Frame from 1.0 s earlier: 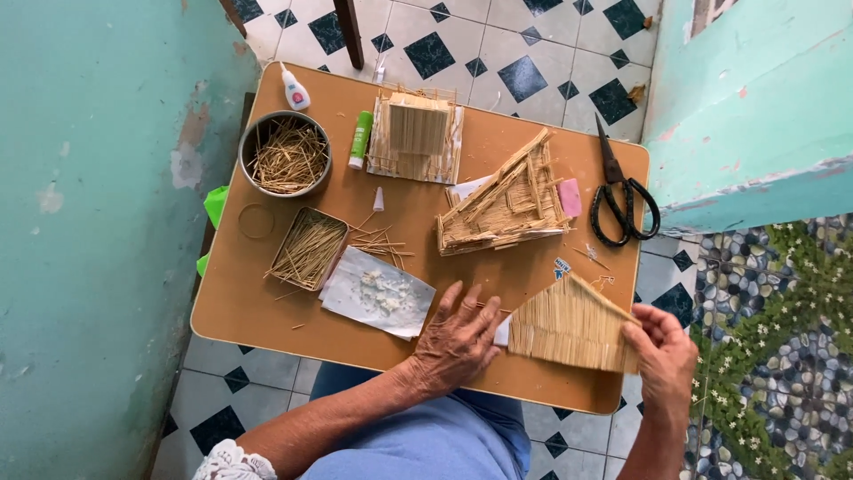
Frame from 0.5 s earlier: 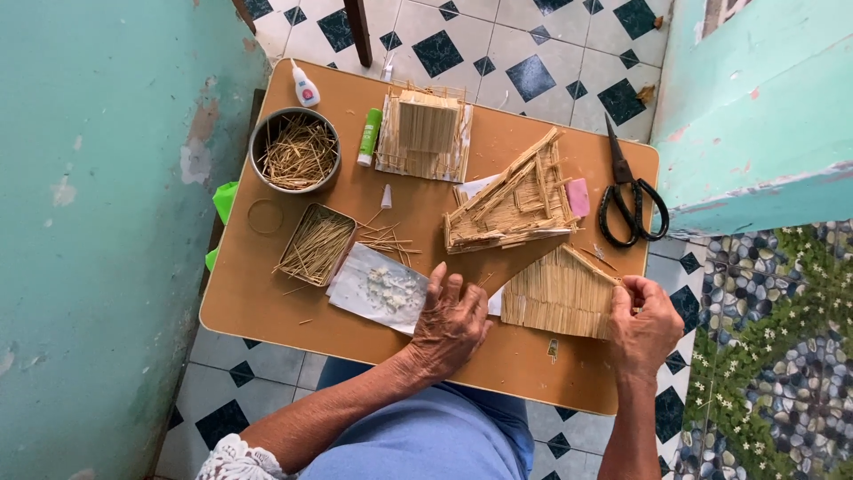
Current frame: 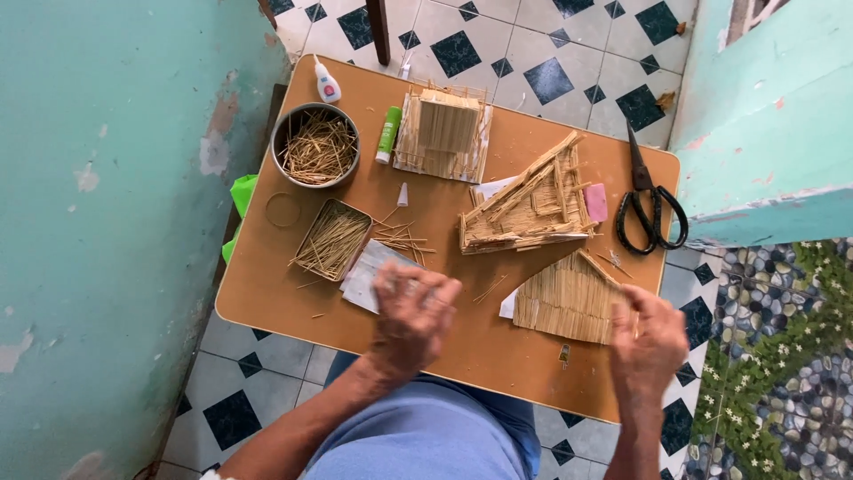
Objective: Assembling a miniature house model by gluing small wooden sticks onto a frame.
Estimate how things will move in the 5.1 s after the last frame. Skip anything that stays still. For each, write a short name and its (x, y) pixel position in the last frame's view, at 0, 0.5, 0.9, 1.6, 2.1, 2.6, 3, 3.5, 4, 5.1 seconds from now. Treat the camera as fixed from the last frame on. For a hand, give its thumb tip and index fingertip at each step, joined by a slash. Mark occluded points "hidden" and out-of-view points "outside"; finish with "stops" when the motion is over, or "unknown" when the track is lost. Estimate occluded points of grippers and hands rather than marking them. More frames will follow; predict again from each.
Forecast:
single thin wooden stick: hidden hidden hidden hidden hidden (404, 257) (402, 259) (468, 318) (513, 314) (516, 313)
left hand: (446, 306)/(456, 284) (382, 294)/(385, 276) (372, 297)/(375, 280) (383, 284)/(388, 275) (377, 272)/(383, 257) (400, 255)/(405, 249) (399, 251)/(401, 249) (466, 314)/(471, 308) (505, 308)/(511, 298) (500, 315)/(515, 301)
right hand: (620, 301)/(624, 289) (439, 303)/(432, 288) (424, 284)/(418, 268) (421, 238)/(423, 236) (419, 245)/(414, 241) (397, 273)/(403, 257) (405, 272)/(409, 264) (462, 335)/(468, 332) (507, 333)/(518, 337) (514, 322)/(522, 328)

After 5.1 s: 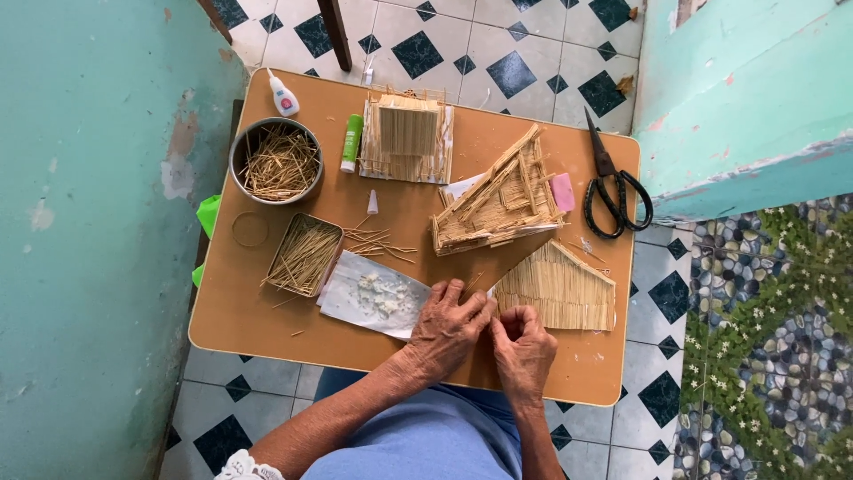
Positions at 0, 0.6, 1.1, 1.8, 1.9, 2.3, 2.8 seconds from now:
right hand: (494, 318)/(502, 323) (496, 326)/(502, 328) (498, 329)/(502, 328) (510, 338)/(516, 332) (520, 331)/(531, 318) (521, 318)/(527, 297) (520, 317)/(526, 297)

